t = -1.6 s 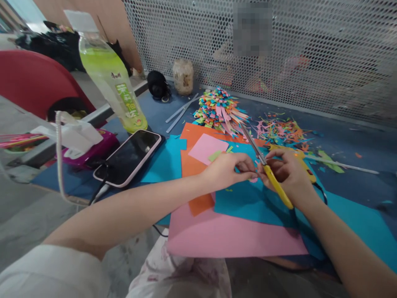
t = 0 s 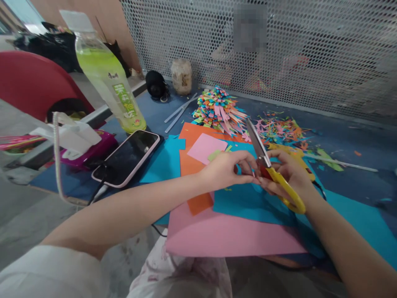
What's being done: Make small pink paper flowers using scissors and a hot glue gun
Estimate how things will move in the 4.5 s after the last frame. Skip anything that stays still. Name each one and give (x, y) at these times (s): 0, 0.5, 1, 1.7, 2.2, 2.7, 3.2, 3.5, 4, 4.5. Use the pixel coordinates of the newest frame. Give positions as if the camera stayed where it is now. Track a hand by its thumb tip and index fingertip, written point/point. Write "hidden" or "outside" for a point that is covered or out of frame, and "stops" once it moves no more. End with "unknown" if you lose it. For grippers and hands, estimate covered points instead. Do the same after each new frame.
yellow-handled scissors: (270, 168) (274, 168) (276, 165) (280, 165) (274, 165) (276, 163) (272, 167) stops
tiny orange paper piece: (259, 177) (262, 177) (262, 169) (262, 169) (260, 169) (253, 149) (245, 139) stops
left hand: (262, 184)/(253, 171) (263, 183)/(258, 167) (265, 178)/(255, 160) (261, 180)/(256, 159) (262, 177)/(256, 160) (257, 152)/(245, 140) (250, 139)/(235, 132) stops
right hand: (252, 185)/(264, 161) (257, 181)/(267, 161) (256, 179)/(270, 158) (256, 176)/(273, 155) (255, 178)/(270, 157) (265, 169)/(272, 155) (257, 178)/(268, 160) stops

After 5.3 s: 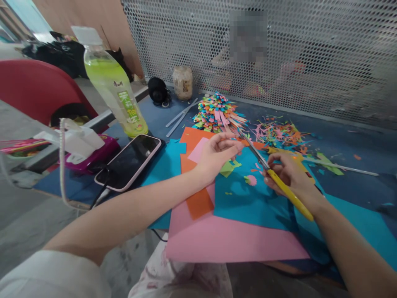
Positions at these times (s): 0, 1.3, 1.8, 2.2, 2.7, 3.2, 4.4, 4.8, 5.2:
tiny orange paper piece: (244, 143) (244, 144) (243, 143) (245, 144) (245, 145) (244, 145) (242, 146) (243, 147) (246, 152)
left hand: (247, 144)/(234, 138) (247, 144)/(235, 137) (245, 144)/(234, 136) (248, 144)/(236, 137) (248, 145)/(237, 137) (247, 144)/(236, 137) (246, 145)/(234, 138) (250, 150)/(237, 141) (248, 155)/(240, 144)

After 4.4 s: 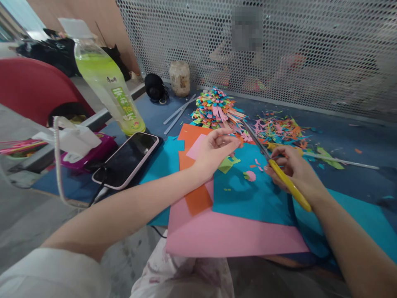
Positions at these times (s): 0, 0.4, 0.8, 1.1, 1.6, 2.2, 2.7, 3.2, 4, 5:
tiny orange paper piece: (241, 141) (242, 142) (244, 147) (251, 156) (253, 167) (247, 169) (238, 145) (237, 143) stops
left hand: (244, 140)/(233, 133) (248, 145)/(235, 137) (247, 150)/(238, 139) (250, 160)/(246, 149) (248, 170)/(249, 160) (244, 172)/(248, 163) (240, 146)/(232, 138) (239, 143)/(231, 135) stops

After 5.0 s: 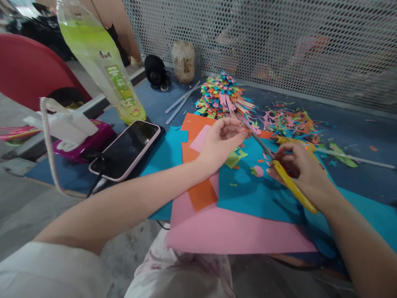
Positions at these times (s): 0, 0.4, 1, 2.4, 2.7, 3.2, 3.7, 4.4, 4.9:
left hand: (247, 132)/(239, 126) (250, 131)/(239, 124) (248, 133)/(238, 124) (252, 133)/(239, 124) (251, 133)/(239, 123) (252, 132)/(236, 121) (253, 131)/(236, 122) (257, 132)/(237, 124) (257, 134)/(239, 124)

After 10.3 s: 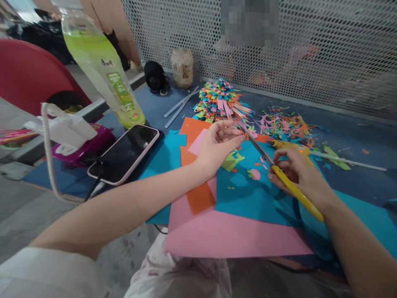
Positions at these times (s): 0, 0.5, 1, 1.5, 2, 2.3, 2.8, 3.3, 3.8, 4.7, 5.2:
tiny orange paper piece: (246, 136) (245, 136) (244, 136) (244, 137) (245, 137) (245, 137) (245, 137) (245, 137) (245, 137) (249, 142) (250, 145)
left hand: (249, 135)/(233, 125) (247, 135)/(231, 125) (244, 136)/(231, 126) (246, 138)/(234, 128) (246, 138)/(233, 128) (247, 139)/(235, 129) (245, 138)/(235, 128) (245, 138)/(235, 129) (247, 138)/(235, 129) (249, 145)/(240, 135) (251, 146)/(243, 131)

